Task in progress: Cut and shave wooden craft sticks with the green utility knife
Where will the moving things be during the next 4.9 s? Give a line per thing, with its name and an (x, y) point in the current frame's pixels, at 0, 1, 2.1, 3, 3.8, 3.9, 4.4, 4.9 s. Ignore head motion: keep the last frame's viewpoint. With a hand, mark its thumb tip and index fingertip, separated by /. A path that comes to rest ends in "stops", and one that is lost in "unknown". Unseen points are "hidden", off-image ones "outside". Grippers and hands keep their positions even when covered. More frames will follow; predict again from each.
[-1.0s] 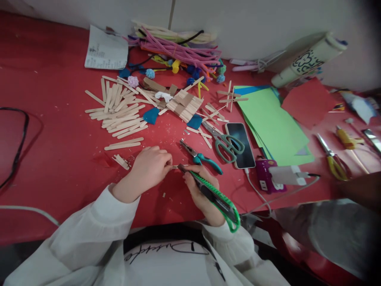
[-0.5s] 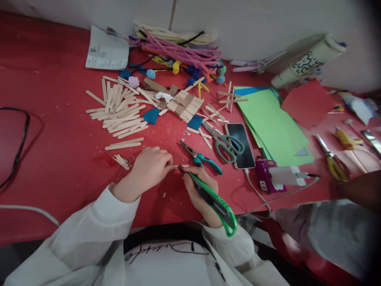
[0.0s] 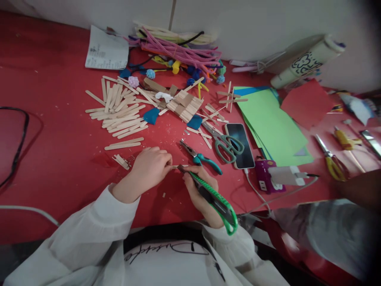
green utility knife: (208, 195) (208, 195) (258, 163) (200, 147) (189, 148) (189, 149) (189, 152) (188, 155)
wooden craft stick: (175, 167) (176, 167) (176, 131) (168, 119) stops
left hand: (171, 166)/(167, 168) (172, 166)/(168, 166) (179, 133)/(174, 133) (166, 122)/(161, 126) (162, 125)/(160, 126) (162, 126)/(160, 126) (164, 130)/(164, 131) (164, 128)/(161, 131)
right hand: (188, 174)/(183, 171) (185, 173)/(184, 171) (223, 145)/(223, 131) (203, 136)/(193, 123) (184, 147)/(177, 125) (183, 147)/(177, 125) (183, 148)/(176, 125) (180, 149)/(174, 127)

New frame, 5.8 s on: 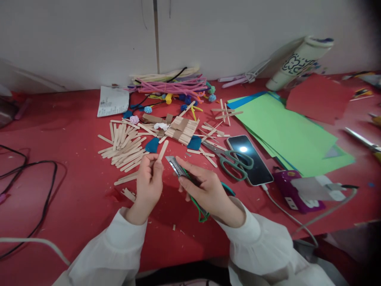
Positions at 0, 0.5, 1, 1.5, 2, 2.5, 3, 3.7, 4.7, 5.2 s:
left hand: (159, 161)/(159, 160) (161, 161)/(161, 165) (162, 162)/(161, 167) (162, 162)/(162, 167) (163, 164)/(163, 166) (163, 163)/(162, 170) (161, 160)/(158, 171) (162, 162)/(160, 169) (164, 165)/(163, 167) (165, 165)/(163, 170)

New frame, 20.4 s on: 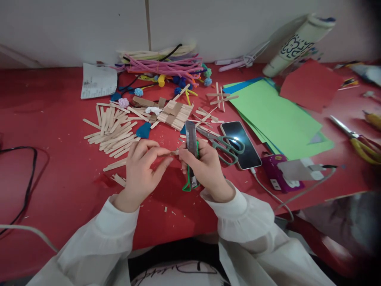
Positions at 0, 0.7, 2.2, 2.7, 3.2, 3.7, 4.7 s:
green utility knife: (192, 155) (189, 158) (182, 169) (182, 170) (181, 171) (185, 177) (182, 170)
wooden craft stick: (173, 153) (171, 154) (158, 138) (161, 139) (161, 140) stops
left hand: (171, 156)/(168, 153) (166, 154)/(166, 157) (154, 145)/(155, 154) (158, 148)/(158, 153) (158, 149)/(158, 153) (158, 151)/(158, 157) (157, 148)/(159, 155)
right hand: (180, 149)/(183, 151) (176, 153)/(179, 154) (173, 160)/(172, 156) (171, 162)/(171, 159) (171, 162)/(169, 158) (171, 162)/(167, 160) (171, 164)/(165, 158)

